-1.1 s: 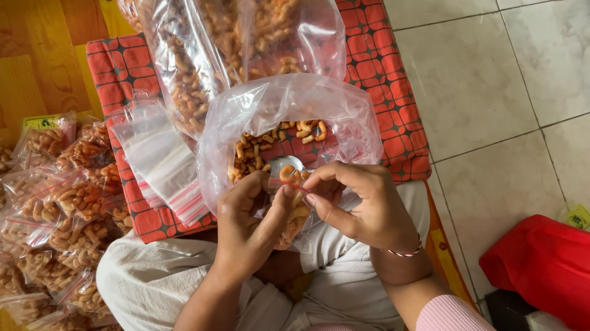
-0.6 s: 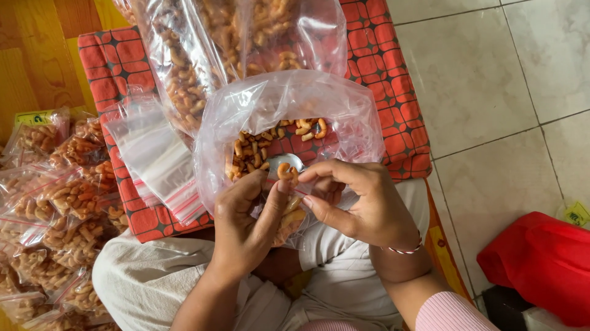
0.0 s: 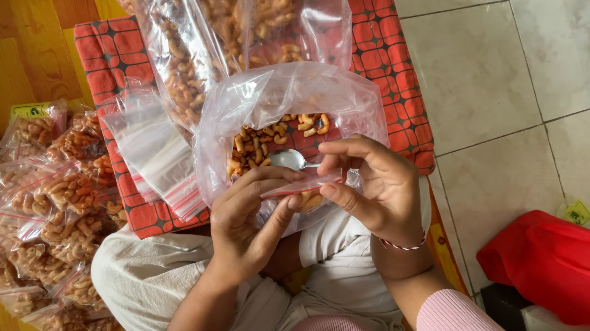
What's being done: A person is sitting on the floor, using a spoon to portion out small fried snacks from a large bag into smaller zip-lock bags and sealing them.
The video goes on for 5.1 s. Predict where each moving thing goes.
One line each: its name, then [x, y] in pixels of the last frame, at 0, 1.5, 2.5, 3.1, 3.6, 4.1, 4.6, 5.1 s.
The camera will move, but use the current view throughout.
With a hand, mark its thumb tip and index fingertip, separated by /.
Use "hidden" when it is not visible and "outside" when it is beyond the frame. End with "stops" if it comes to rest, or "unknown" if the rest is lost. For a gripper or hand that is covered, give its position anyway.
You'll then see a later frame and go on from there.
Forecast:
small zip-lock bag filled with snacks: [302, 198] [308, 218] [311, 232] [310, 233] [317, 242] [317, 263] [314, 262] [311, 263]
left hand: [299, 203]/[302, 187] [293, 223]/[285, 199] [305, 232]/[297, 218] [302, 230]/[298, 220] [311, 237]/[302, 226] [302, 252]/[303, 240] [313, 249]/[304, 245] [299, 256]/[291, 247]
right hand: [323, 195]/[324, 153] [322, 207]/[318, 196] [323, 225]/[323, 218] [322, 224]/[323, 219] [326, 232]/[324, 223] [325, 245]/[323, 231] [314, 247]/[321, 244] [319, 252]/[327, 243]

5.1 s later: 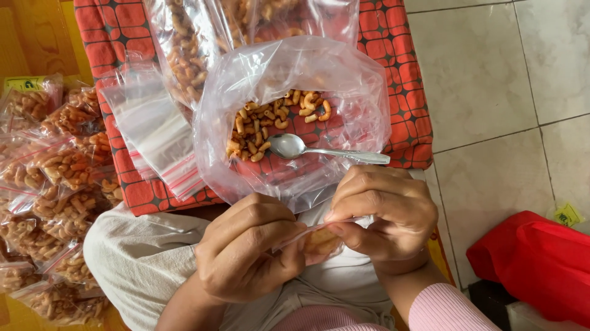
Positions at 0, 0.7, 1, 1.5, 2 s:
small zip-lock bag filled with snacks: [320, 240] outside outside [21, 252] [21, 252]
left hand: [305, 234]/[298, 225] outside [20, 176]/outside [162, 171]/[163, 170] [301, 195]/[295, 195]
right hand: [326, 231]/[334, 223] [377, 196]/[366, 161] [366, 192]/[359, 163] [359, 195]/[355, 172] [315, 213]/[317, 195]

